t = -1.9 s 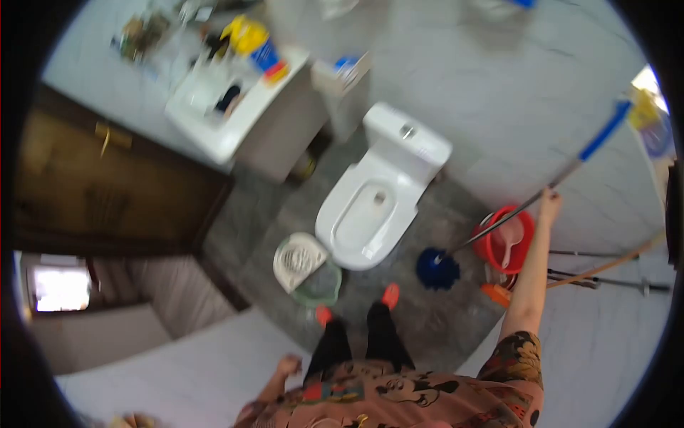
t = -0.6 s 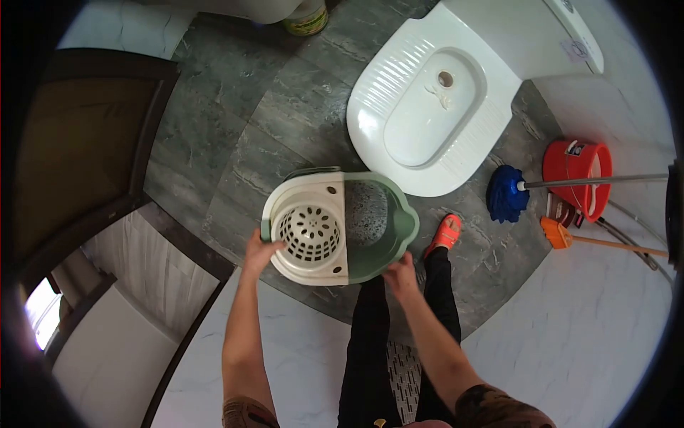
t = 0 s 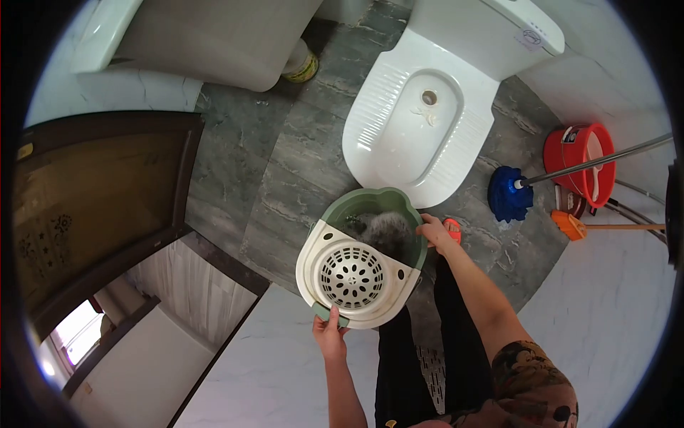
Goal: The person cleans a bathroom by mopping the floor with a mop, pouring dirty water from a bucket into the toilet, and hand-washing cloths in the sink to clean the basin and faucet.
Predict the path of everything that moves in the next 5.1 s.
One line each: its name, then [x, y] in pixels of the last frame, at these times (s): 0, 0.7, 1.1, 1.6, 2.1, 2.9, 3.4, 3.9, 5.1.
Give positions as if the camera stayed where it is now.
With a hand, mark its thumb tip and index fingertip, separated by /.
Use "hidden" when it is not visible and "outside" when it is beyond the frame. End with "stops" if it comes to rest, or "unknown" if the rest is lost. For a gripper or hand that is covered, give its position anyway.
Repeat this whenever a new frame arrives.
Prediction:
blue-headed mop with metal handle: [513, 190] [513, 190] [513, 190] [513, 190] [513, 190] [513, 190] [513, 190] [513, 190] [602, 283]
green mop bucket with white wringer: [361, 257] [418, 203] [439, 186] [450, 180] [462, 174] [504, 219] [539, 247] [557, 243] [547, 217]
left hand: [333, 308]/[334, 308] [397, 245]/[390, 249] [417, 209]/[412, 215] [432, 177]/[435, 186] [476, 163]/[476, 175] [495, 279]/[477, 267] [501, 303]/[488, 284] [539, 293]/[537, 285] [531, 202]/[531, 199]
right hand: [418, 231]/[416, 220] [447, 187]/[443, 182] [452, 188]/[449, 186] [456, 182]/[451, 191] [446, 186]/[437, 196] [482, 233]/[466, 230] [567, 222]/[564, 218] [572, 189]/[570, 184] unknown

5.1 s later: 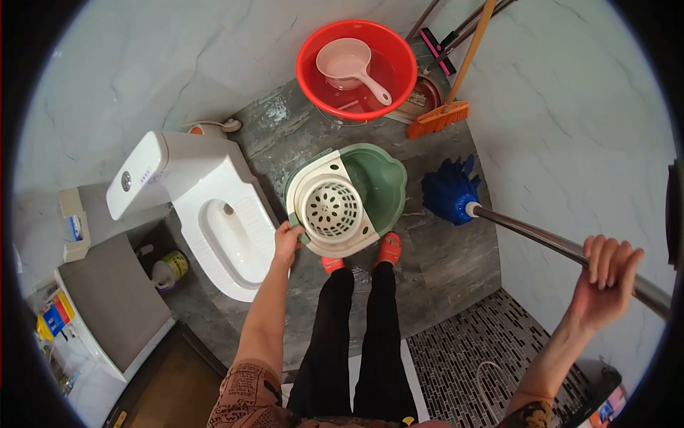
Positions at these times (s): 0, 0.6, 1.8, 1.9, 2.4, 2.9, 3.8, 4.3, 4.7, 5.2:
blue-headed mop with metal handle: [460, 199] [373, 229] [349, 192] [350, 193] [361, 231] [373, 253] [459, 281] [457, 287] [445, 277] [445, 277]
green mop bucket with white wringer: [346, 200] [445, 258] stops
red bucket with pink ladle: [356, 70] [356, 70] [362, 76] [365, 85] [401, 160] [439, 252] [425, 333] [424, 334] [437, 347] [437, 366]
left hand: [301, 228]/[299, 226] [329, 238]/[320, 196] [251, 238]/[271, 267] [258, 242]/[274, 271] [288, 269]/[296, 291] [363, 318]/[362, 330] [549, 326]/[533, 332] [553, 323]/[547, 323] [521, 322]/[530, 305] [228, 331]/[216, 333]

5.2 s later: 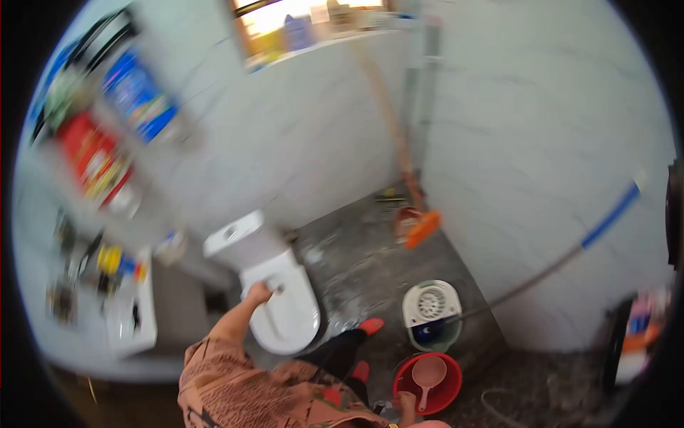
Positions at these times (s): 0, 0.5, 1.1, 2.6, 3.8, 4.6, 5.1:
dark blue cloth: hidden hidden [134, 314] [134, 314] [124, 306] [118, 300] [127, 307]
left hand: [277, 290]/[267, 297] [256, 401]/[256, 403] [198, 422]/[201, 423] [127, 295]/[129, 295] [121, 303]/[124, 300] [106, 292]/[107, 294] [123, 305]/[124, 301]
right hand: [398, 392]/[397, 392] [417, 368]/[415, 372] [170, 342]/[173, 345] [117, 298]/[116, 298] [117, 302]/[122, 304] [117, 299]/[117, 295] [120, 294]/[124, 295]

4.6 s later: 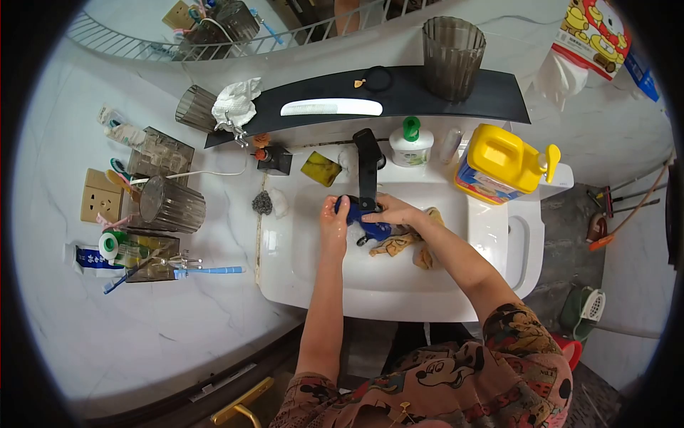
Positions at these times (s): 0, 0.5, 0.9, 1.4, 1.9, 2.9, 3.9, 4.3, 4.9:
dark blue cloth: [366, 218] [365, 226] [351, 224] [367, 225] [370, 231] [368, 229] [354, 219] [361, 234] [373, 230]
left hand: [345, 199]/[345, 203] [357, 222]/[361, 212] [360, 217]/[366, 208] [348, 217]/[362, 215] [363, 217]/[370, 211] [356, 216]/[366, 213] [329, 216]/[330, 208] [356, 216]/[367, 212] [360, 220]/[358, 217]
right hand: [368, 218]/[361, 203] [363, 199]/[371, 204] [349, 222]/[359, 225] [370, 189]/[376, 196] [356, 211]/[367, 216] [361, 214]/[368, 215] [364, 213]/[362, 202] [354, 209]/[364, 213] [376, 212]/[374, 198]

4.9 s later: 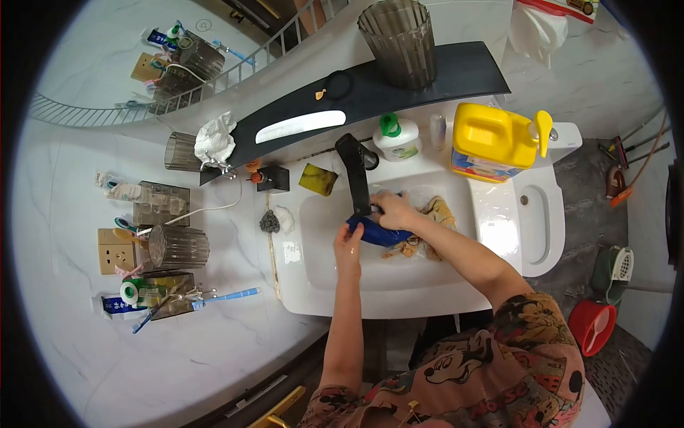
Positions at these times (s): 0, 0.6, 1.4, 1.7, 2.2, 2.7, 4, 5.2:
dark blue cloth: [377, 231] [371, 229] [386, 209] [382, 204] [375, 225] [388, 238] [278, 271] [278, 271]
tan patterned cloth: [430, 225] [430, 225] [430, 225] [430, 225] [430, 225] [430, 225] [430, 225] [410, 254]
left hand: [360, 224]/[359, 221] [356, 221]/[366, 216] [353, 228]/[375, 226] [370, 195]/[383, 194] [357, 215]/[379, 214] [367, 243]/[390, 224] [330, 283]/[314, 275] [368, 215]/[377, 215]
right hand: [376, 213]/[372, 200] [360, 201]/[372, 208] [369, 215]/[369, 204] [381, 209]/[382, 193] [367, 183]/[359, 160] [400, 217]/[388, 220] [400, 227]/[400, 219] [377, 192]/[379, 199]

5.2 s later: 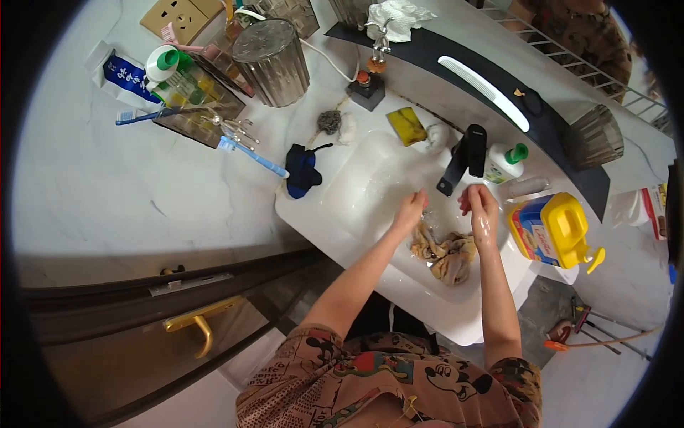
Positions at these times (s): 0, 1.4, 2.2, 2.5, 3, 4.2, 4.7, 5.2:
tan patterned cloth: [445, 253] [438, 210] [433, 211] [436, 203] [427, 203] [447, 206] [431, 203] [452, 226]
left hand: [424, 191]/[426, 197] [444, 194]/[437, 190] [426, 197]/[432, 191] [429, 187]/[433, 174] [417, 194]/[425, 193] [429, 184]/[428, 180] [402, 177]/[405, 182] [428, 196]/[438, 196]
right hand: [471, 189]/[464, 193] [448, 197]/[449, 183] [446, 186]/[446, 190] [426, 194]/[427, 187] [433, 181]/[434, 184] [444, 203]/[448, 199] [430, 180]/[425, 180] [420, 193]/[421, 196]

